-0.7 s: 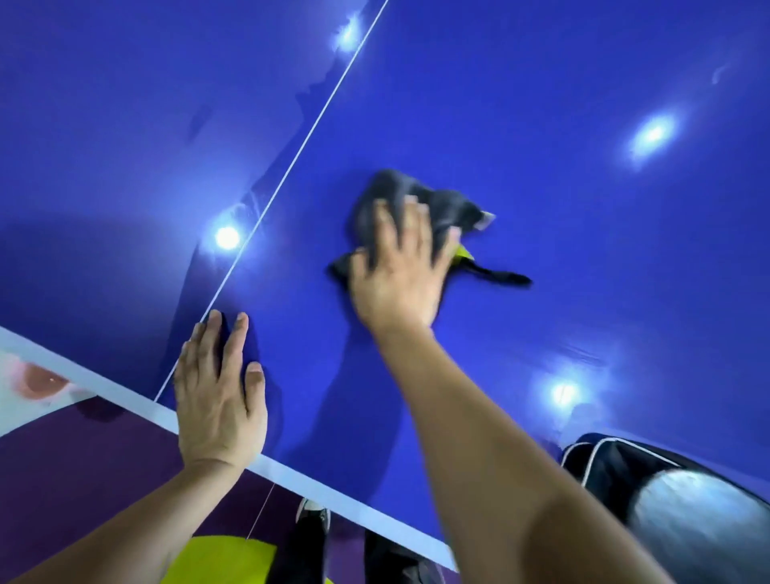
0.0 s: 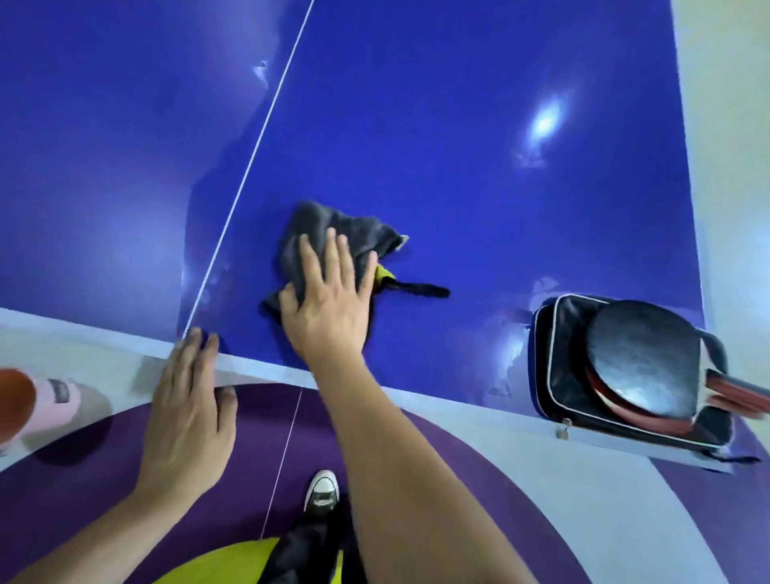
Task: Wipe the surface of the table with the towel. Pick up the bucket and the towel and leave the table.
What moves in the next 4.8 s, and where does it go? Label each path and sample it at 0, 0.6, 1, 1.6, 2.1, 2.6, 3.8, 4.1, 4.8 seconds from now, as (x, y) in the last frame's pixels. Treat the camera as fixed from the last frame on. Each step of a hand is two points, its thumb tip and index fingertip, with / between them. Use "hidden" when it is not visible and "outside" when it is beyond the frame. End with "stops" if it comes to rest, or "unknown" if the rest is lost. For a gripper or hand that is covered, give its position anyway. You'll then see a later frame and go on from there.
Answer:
dark gray towel: (337, 259) (463, 323) (290, 335) (4, 430) outside outside outside (13, 415) outside
pink bucket with gray handle: (30, 405) (30, 405) (30, 405) (30, 405) (30, 405) (30, 405) outside outside outside
left hand: (225, 387)/(211, 341) (231, 408)/(207, 347) (206, 422)/(190, 363) outside outside outside outside outside outside
right hand: (296, 286)/(313, 240) (423, 338)/(455, 298) (279, 394)/(257, 336) (62, 464)/(2, 438) outside outside (2, 397)/outside (18, 445)/(18, 405) outside

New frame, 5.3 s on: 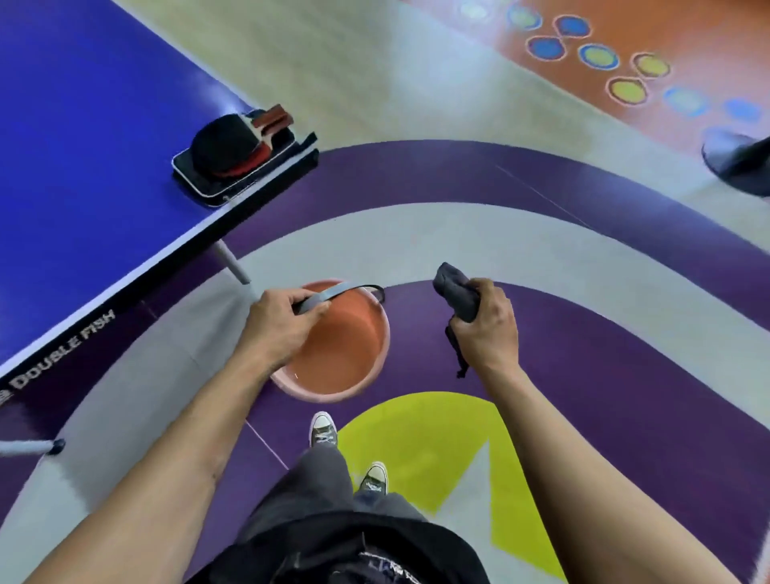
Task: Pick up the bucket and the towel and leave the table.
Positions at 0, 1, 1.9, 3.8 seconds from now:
dark gray towel: (458, 299) outside outside outside
pink bucket with gray handle: (331, 343) (702, 74) outside outside
left hand: (329, 303)/(323, 299) (760, 2)/(744, 16) outside outside
right hand: (462, 319)/(467, 288) outside outside outside

